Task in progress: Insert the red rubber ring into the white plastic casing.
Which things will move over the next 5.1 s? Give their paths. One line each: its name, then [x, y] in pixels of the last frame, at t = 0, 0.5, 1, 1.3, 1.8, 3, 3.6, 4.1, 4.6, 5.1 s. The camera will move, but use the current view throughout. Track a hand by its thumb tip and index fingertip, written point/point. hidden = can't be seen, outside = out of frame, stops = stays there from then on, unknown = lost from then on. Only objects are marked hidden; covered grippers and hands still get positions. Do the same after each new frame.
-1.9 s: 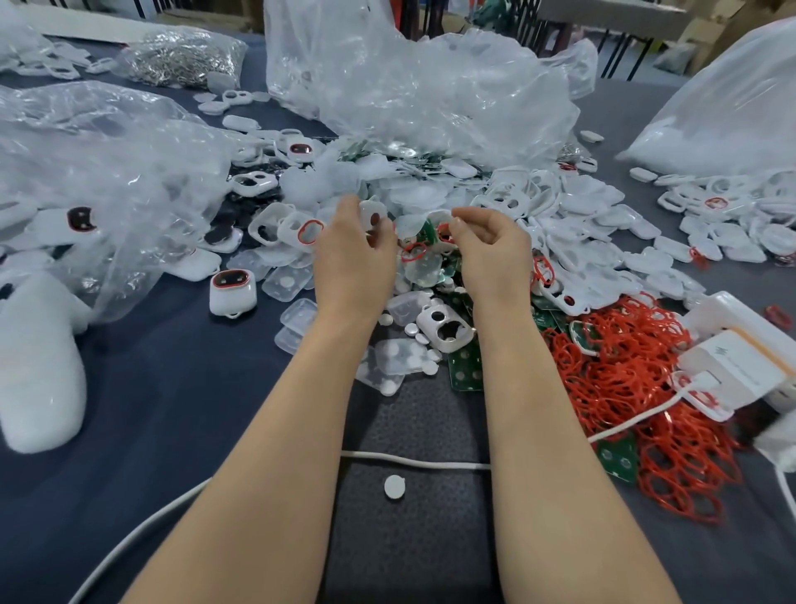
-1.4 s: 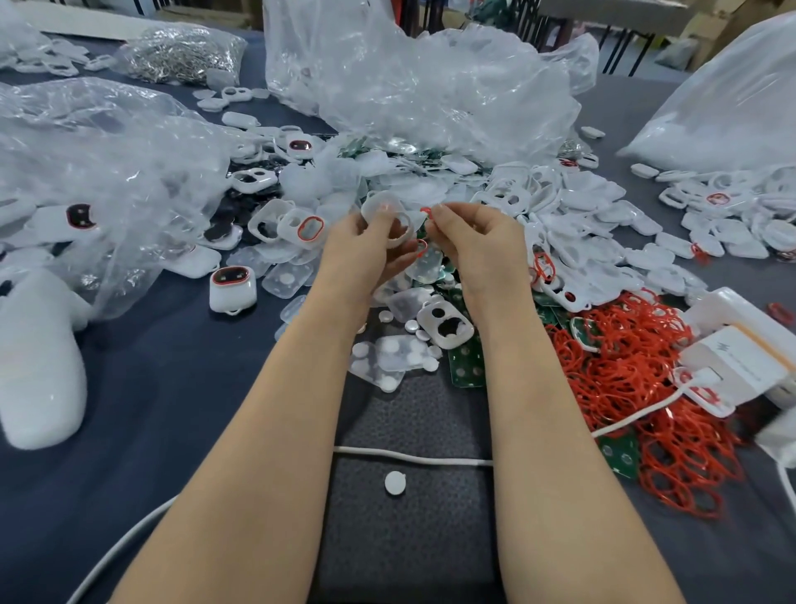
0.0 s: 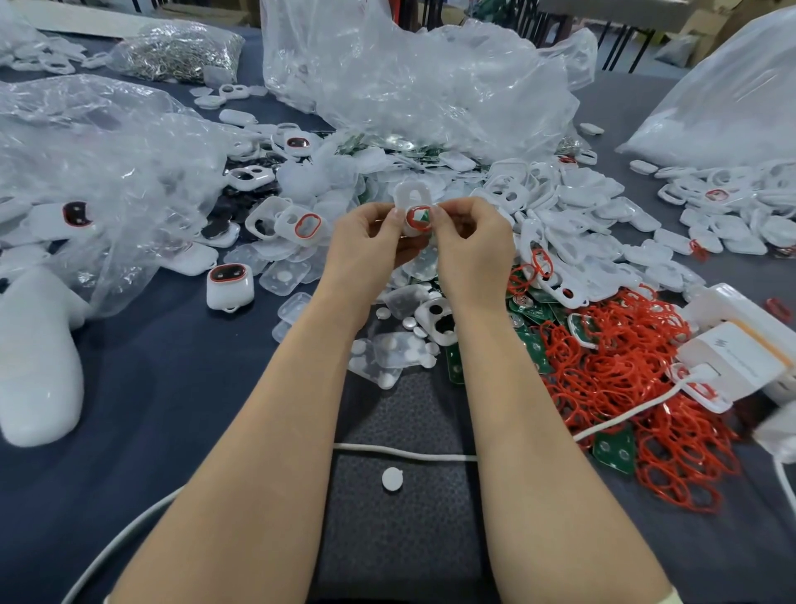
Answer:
left hand: [397, 212]/[415, 217] [415, 209]/[418, 216] [400, 209]/[414, 215] [410, 209]/[411, 216] [407, 211]/[407, 216] [399, 207]/[414, 211] [398, 211]/[415, 216] [411, 215]/[423, 223] [402, 213]/[412, 217] [416, 226]/[413, 213]
right hand: [437, 206]/[434, 211] [437, 204]/[434, 208] [435, 203]/[433, 207] [433, 206]/[432, 209] [428, 210]/[428, 216] [430, 212]/[427, 215] [426, 209]/[429, 216] [427, 216]/[428, 223] [420, 215]/[427, 219] [428, 213]/[420, 222]

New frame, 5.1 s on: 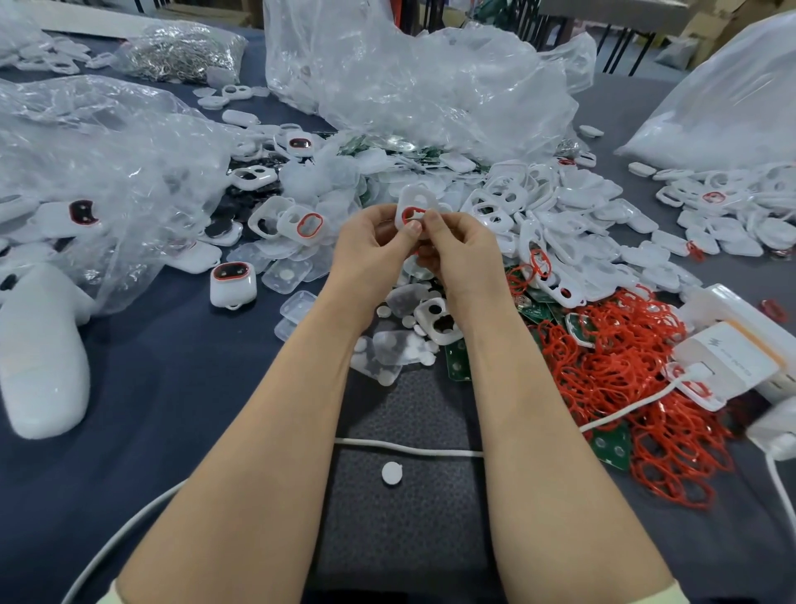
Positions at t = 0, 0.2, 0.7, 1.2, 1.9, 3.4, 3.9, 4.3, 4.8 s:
white plastic casing: [415, 208] [410, 207] [424, 219] [425, 219] hidden [397, 225] [422, 208] [429, 210] [418, 210]
red rubber ring: [414, 215] [411, 213] [424, 234] [421, 230] hidden [425, 229] [438, 223] [439, 221] [424, 222]
left hand: [416, 227]/[413, 214] [411, 220]/[407, 213] [408, 217]/[422, 230] [410, 207]/[412, 228] [421, 186]/[408, 232] [399, 218]/[407, 225] [414, 221]/[423, 216] [436, 222]/[431, 229] [407, 213]/[420, 219]
right hand: [428, 213]/[421, 223] [421, 216]/[412, 223] [424, 222]/[429, 239] [418, 238]/[421, 270] [405, 247]/[435, 262] [433, 224]/[419, 222] [444, 217]/[443, 211] [445, 221]/[445, 218] [440, 212]/[437, 213]

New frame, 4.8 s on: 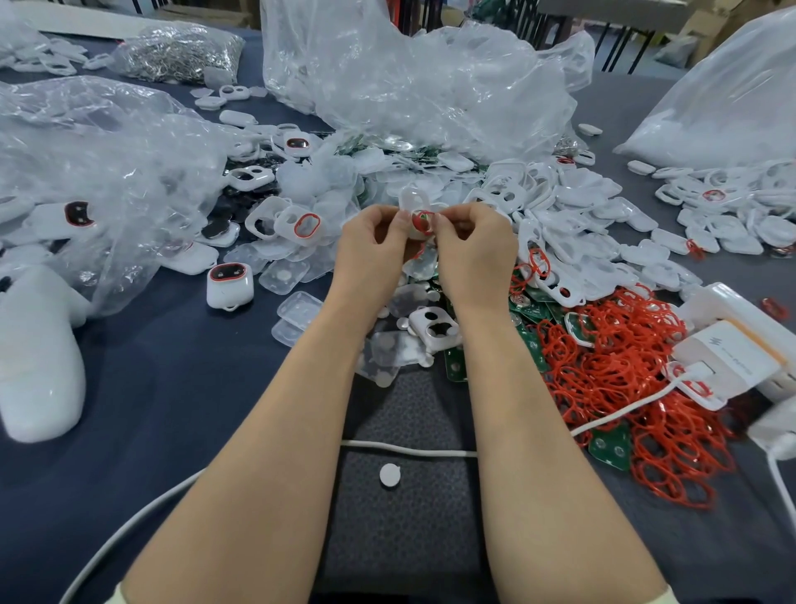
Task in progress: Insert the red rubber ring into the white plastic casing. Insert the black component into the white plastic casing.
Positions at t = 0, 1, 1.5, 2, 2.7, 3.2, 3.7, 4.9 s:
white plastic casing: [415, 209] [410, 210] [399, 210] [404, 214] [409, 213] [405, 213] [417, 212] [330, 214]
red rubber ring: [422, 222] [415, 222] [406, 222] [410, 224] [416, 227] [413, 223] [418, 224] [332, 206]
left hand: [404, 213]/[417, 219] [406, 219]/[411, 223] [388, 214]/[401, 222] [391, 214]/[405, 219] [405, 215]/[413, 225] [410, 221]/[414, 226] [409, 220]/[420, 220] [320, 196]/[319, 180]
right hand: [438, 211]/[435, 213] [431, 214]/[430, 218] [431, 209]/[431, 212] [431, 212]/[429, 214] [431, 215]/[429, 218] [426, 220]/[427, 225] [423, 223]/[425, 217] [366, 203]/[332, 192]

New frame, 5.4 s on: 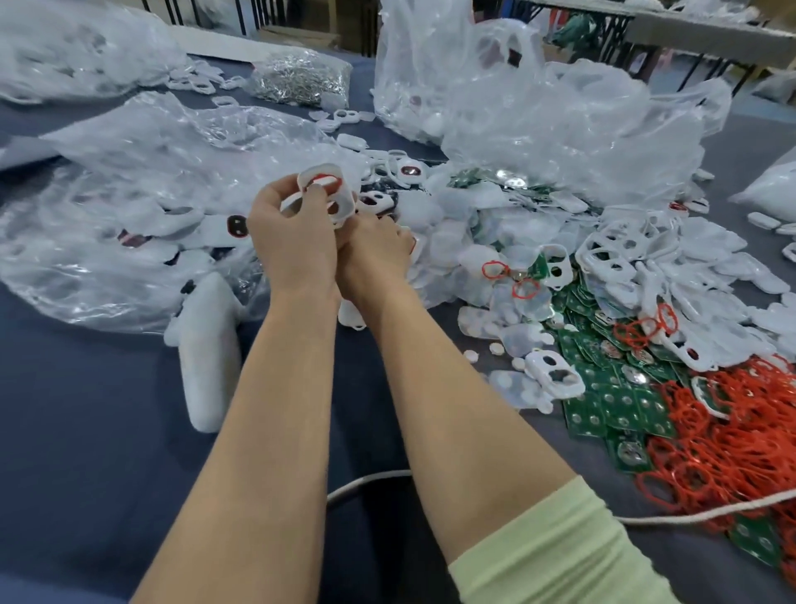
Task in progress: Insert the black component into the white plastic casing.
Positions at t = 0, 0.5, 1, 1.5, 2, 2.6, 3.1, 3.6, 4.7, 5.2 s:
white plastic casing: [326, 193] [430, 178] [534, 273] [553, 276] [550, 282] [551, 285] [547, 288] [542, 273] [543, 270] [548, 263]
red rubber ring: [325, 183] [430, 166] [536, 261] hidden hidden hidden hidden hidden hidden hidden
black oval component: hidden hidden [578, 252] [552, 261] [552, 272] [554, 276] [547, 278] [544, 261] stops
left hand: [321, 182]/[311, 175] [427, 169]/[419, 159] [523, 262]/[530, 254] [549, 264]/[553, 256] [547, 261]/[550, 260] [548, 267]/[560, 263] [538, 269]/[549, 263] [534, 256]/[540, 252] [529, 250]/[536, 249] [544, 265]/[547, 249]
right hand: [343, 238]/[337, 234] [450, 202]/[454, 202] [587, 256]/[589, 247] [561, 263]/[570, 258] [552, 266]/[560, 262] [556, 270]/[568, 269] [550, 272]/[559, 273] [552, 268]/[538, 236] [557, 254]/[558, 260] [560, 250]/[552, 256]

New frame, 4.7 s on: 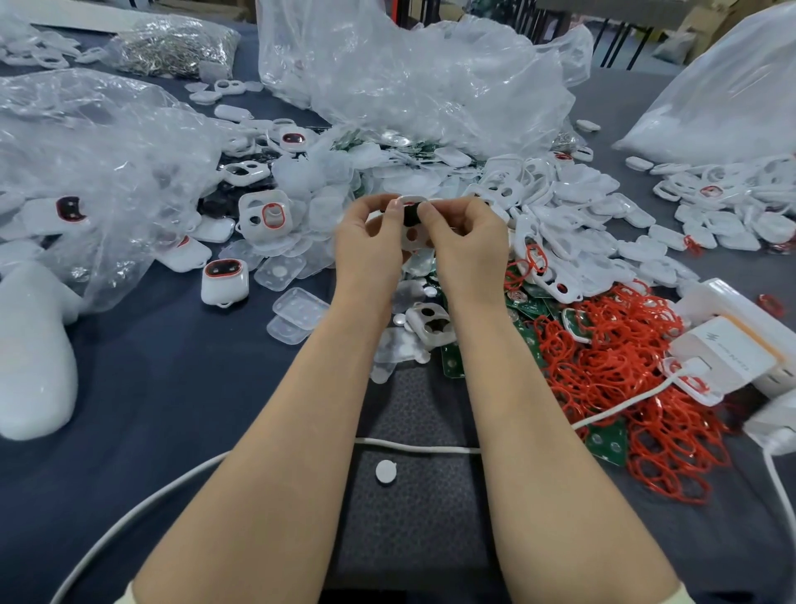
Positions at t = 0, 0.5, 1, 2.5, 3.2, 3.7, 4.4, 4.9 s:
red rubber ring: hidden hidden hidden [406, 201] [424, 210] [433, 219] [429, 230] [425, 238]
black oval component: [412, 214] [415, 209] [416, 222] [406, 201] [424, 210] [433, 219] [429, 230] [425, 238]
left hand: [397, 204]/[403, 203] [414, 218]/[412, 201] [402, 216]/[409, 206] [389, 202]/[379, 201] [413, 198]/[413, 200] [411, 203]/[415, 218] [425, 217]/[407, 218] [422, 216]/[416, 217]
right hand: [423, 206]/[424, 211] [427, 201]/[424, 210] [425, 214]/[428, 216] [428, 220]/[420, 202] [433, 209]/[432, 197] [437, 211]/[425, 181] [433, 226]/[425, 211] [433, 217]/[415, 218]

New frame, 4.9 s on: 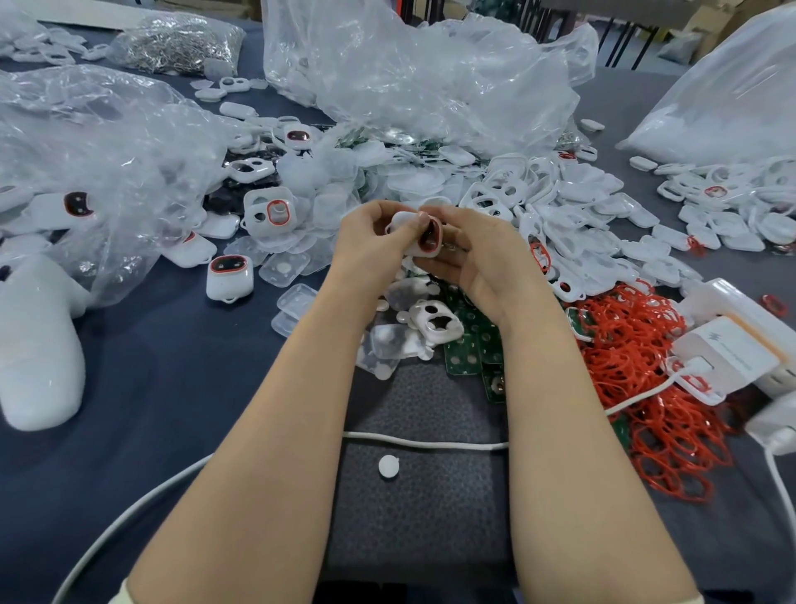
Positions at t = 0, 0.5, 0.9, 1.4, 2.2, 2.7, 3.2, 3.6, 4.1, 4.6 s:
white plastic casing: [415, 234] [420, 220] [410, 219] [418, 222] [414, 219] [417, 222] [423, 226] [414, 220] [427, 219] [416, 212]
red rubber ring: [429, 235] [429, 215] [415, 208] [422, 212] [417, 208] [422, 208] [428, 209] [420, 206] [430, 203] [419, 208]
black oval component: [429, 235] [435, 223] [440, 213] [424, 214] [418, 208] [422, 208] [428, 209] [420, 206] [430, 203] [419, 208]
left hand: [426, 214]/[419, 215] [415, 196]/[411, 202] [396, 202]/[393, 203] [409, 209]/[407, 208] [405, 207]/[401, 202] [411, 201]/[418, 197] [416, 203]/[425, 199] [409, 198]/[410, 186] [418, 200]/[420, 194] [390, 181]/[414, 206]
right hand: [437, 214]/[419, 216] [446, 202]/[424, 214] [441, 220]/[449, 207] [435, 208]/[432, 201] [427, 213]/[434, 204] [432, 210]/[425, 198] [437, 209]/[432, 197] [432, 205]/[423, 203] [443, 197]/[433, 202] [427, 203]/[430, 202]

